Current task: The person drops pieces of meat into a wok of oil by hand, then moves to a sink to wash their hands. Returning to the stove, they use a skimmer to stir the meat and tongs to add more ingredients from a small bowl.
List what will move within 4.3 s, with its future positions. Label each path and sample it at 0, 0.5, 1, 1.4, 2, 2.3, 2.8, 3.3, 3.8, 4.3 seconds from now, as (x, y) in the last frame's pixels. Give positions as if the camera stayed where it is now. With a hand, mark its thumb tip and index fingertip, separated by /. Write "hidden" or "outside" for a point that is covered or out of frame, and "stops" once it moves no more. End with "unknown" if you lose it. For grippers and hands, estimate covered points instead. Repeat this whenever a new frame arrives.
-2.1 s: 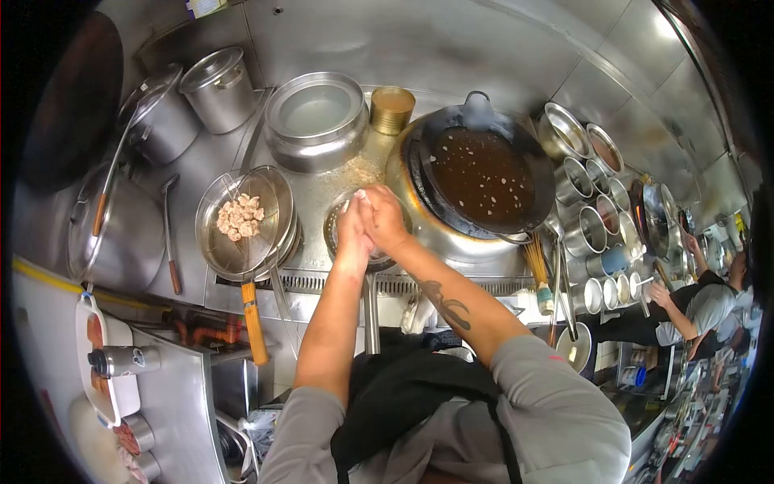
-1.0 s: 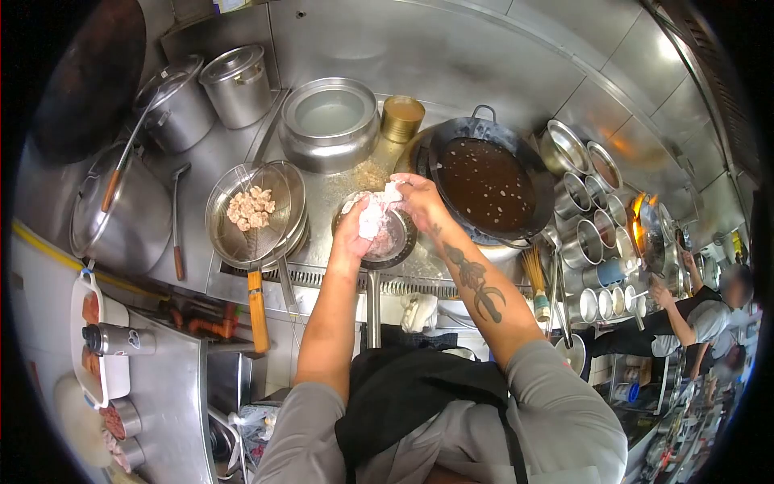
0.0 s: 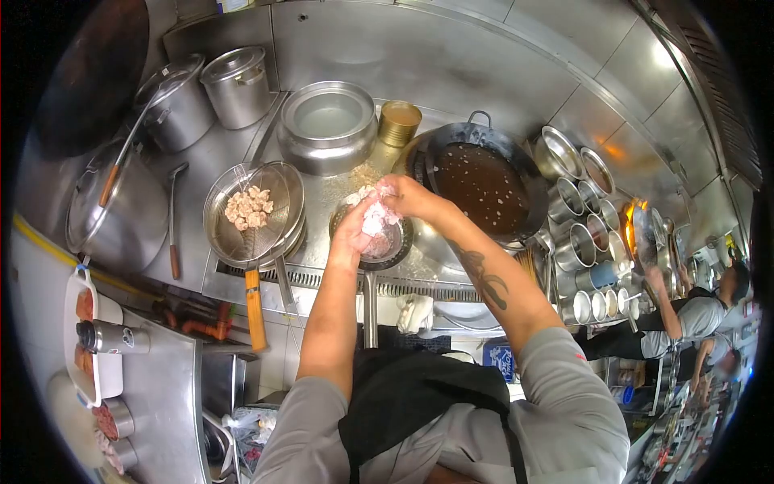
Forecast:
handful of floured raw meat: (374, 214) (366, 211) (365, 215) (390, 207) (361, 202) (359, 211) (386, 210) (373, 206) (361, 206) (357, 195)
left hand: (374, 196)/(381, 191) (369, 199)/(366, 193) (369, 206)/(371, 204) (388, 193)/(395, 190) (371, 195)/(367, 190) (364, 197)/(365, 195) (384, 191)/(394, 191) (365, 185)/(371, 184) (353, 186)/(353, 188) (349, 177)/(357, 174)
right hand: (383, 198)/(380, 192) (392, 215)/(395, 210) (510, 228)/(506, 224) (439, 202)/(429, 207) (403, 216)/(401, 218) (497, 220)/(498, 213) (403, 200)/(398, 193) (388, 199)/(385, 196) (395, 197)/(391, 205) (379, 218)/(384, 229)

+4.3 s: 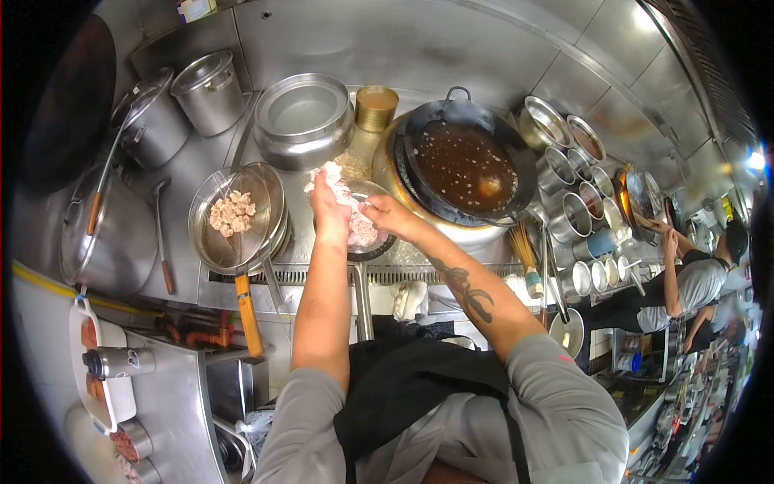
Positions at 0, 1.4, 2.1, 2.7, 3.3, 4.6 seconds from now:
handful of floured raw meat: (335, 188) (357, 199) (335, 198) (366, 201) (363, 193) (372, 196)
left hand: (324, 170)/(333, 166) (360, 185)/(358, 182) (336, 184)/(338, 181) (372, 188)/(372, 187) (379, 198)/(375, 186) (370, 183)/(375, 185)
right hand: (358, 208)/(365, 219) (454, 159)/(454, 145) (437, 186)/(432, 181) (395, 186)/(396, 161) (376, 186)/(375, 185) (392, 180)/(387, 181)

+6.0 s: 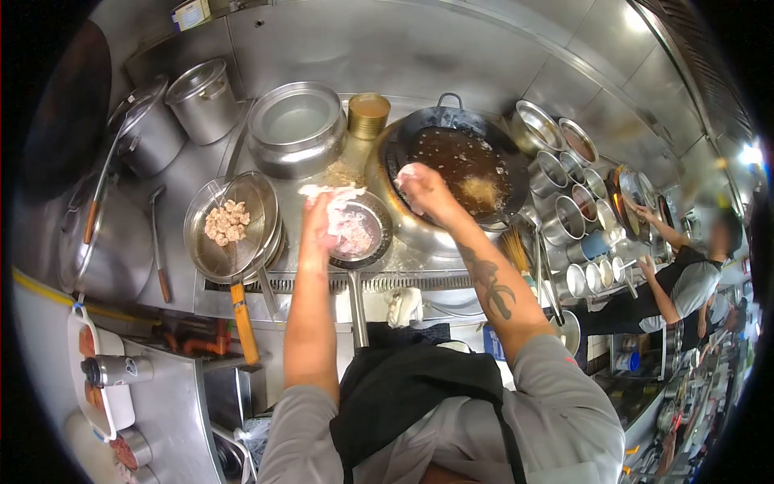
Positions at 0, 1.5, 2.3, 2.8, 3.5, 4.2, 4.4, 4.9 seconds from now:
handful of floured raw meat: (334, 202) (347, 206) (370, 197) (359, 197) (369, 201) (342, 207) (360, 205) (365, 201)
left hand: (332, 192)/(337, 188) (351, 195)/(349, 189) (384, 197)/(380, 186) (365, 196)/(368, 188) (378, 201)/(373, 201) (336, 192)/(348, 191) (361, 196)/(365, 189) (373, 207)/(371, 196)
right hand: (404, 183)/(401, 183) (417, 188)/(413, 182) (392, 174)/(392, 160) (371, 185)/(368, 192) (382, 209)/(384, 210) (495, 205)/(495, 202) (483, 179)/(480, 175) (375, 197)/(373, 201)

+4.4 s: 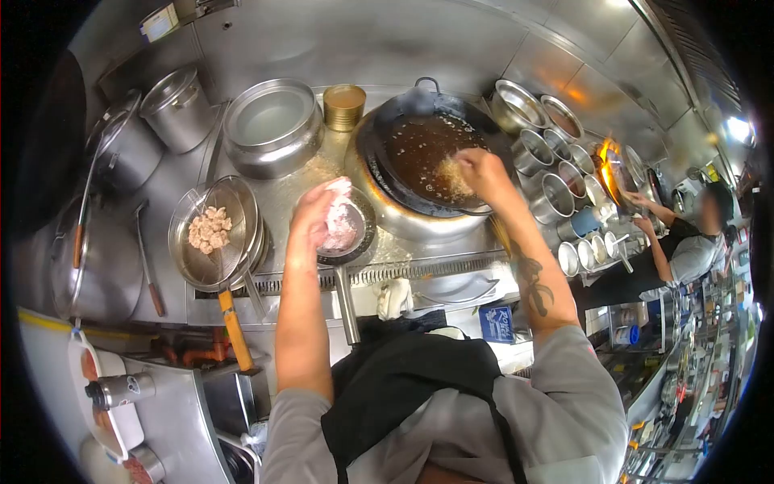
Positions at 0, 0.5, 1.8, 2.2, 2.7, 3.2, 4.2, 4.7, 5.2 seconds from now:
handful of floured raw meat: (337, 200) (342, 196) (342, 189) (332, 195) (362, 190) (323, 194) (340, 198) (333, 193) (340, 199)
left hand: (337, 191)/(341, 183) (351, 201)/(348, 190) (340, 185)/(348, 177) (325, 185)/(331, 177) (360, 188)/(365, 177) (330, 190)/(332, 182) (328, 188)/(333, 181) (332, 195)/(335, 188) (345, 206)/(351, 204)
right hand: (463, 163)/(459, 158) (351, 190)/(350, 195) (386, 173)/(384, 191) (445, 173)/(439, 168) (423, 166)/(422, 157) (386, 175)/(379, 177) (356, 210)/(352, 189) (349, 190)/(343, 189) (350, 204)/(351, 200)

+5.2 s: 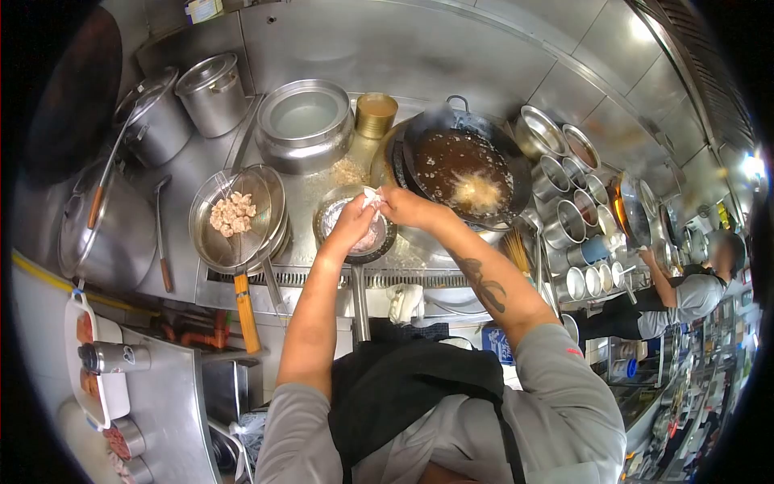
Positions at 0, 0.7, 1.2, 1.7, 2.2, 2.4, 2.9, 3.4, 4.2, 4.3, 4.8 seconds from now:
handful of floured raw meat: (370, 198) (345, 187) (360, 198) (380, 209) (383, 207) (420, 192) hidden hidden hidden hidden hidden
left hand: (375, 205)/(380, 205) (340, 178)/(345, 175) (363, 198)/(359, 199) (390, 213)/(392, 206) (355, 201)/(363, 210) (348, 195)/(352, 211) (344, 195)/(365, 200) (372, 209)/(374, 210) (325, 334)/(325, 337) (318, 350)/(318, 353) (311, 369)/(313, 372)
right hand: (379, 204)/(380, 201) (407, 182)/(396, 185) (517, 198)/(518, 191) (389, 201)/(381, 205) (380, 200)/(378, 198) (417, 200)/(409, 193) (514, 181)/(510, 162) (472, 205)/(469, 205) (306, 204)/(310, 196) (301, 209)/(305, 200) (301, 217)/(290, 211)

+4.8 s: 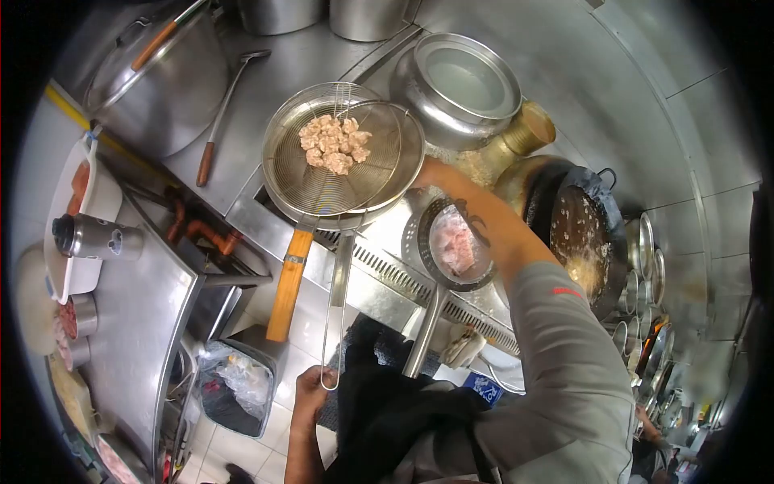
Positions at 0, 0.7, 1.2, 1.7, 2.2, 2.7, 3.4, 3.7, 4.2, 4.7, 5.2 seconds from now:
clump of floured raw meat: (456, 244) (452, 247) (451, 246) (456, 250) (464, 254) (467, 248) (485, 230) (488, 239) (494, 243) (492, 225) (480, 222)
left hand: (335, 376)/(334, 376) (438, 303)/(428, 310) (439, 259)/(431, 259) (441, 261)/(433, 259) (444, 255)/(437, 251) (444, 236)/(437, 229) (464, 226)/(451, 211) (467, 216)/(484, 219) (490, 222)/(499, 228) (485, 198)/(501, 205) (466, 195)/(484, 195)
right hand: (404, 188)/(394, 173) (454, 230)/(459, 220) (452, 260)/(454, 225) (454, 252)/(456, 224) (467, 248)/(471, 222) (473, 263)/(477, 227) (481, 238)/(487, 215) (484, 248)/(494, 225) (492, 249)/(498, 230) (527, 231)/(524, 217) (493, 239)/(496, 226)

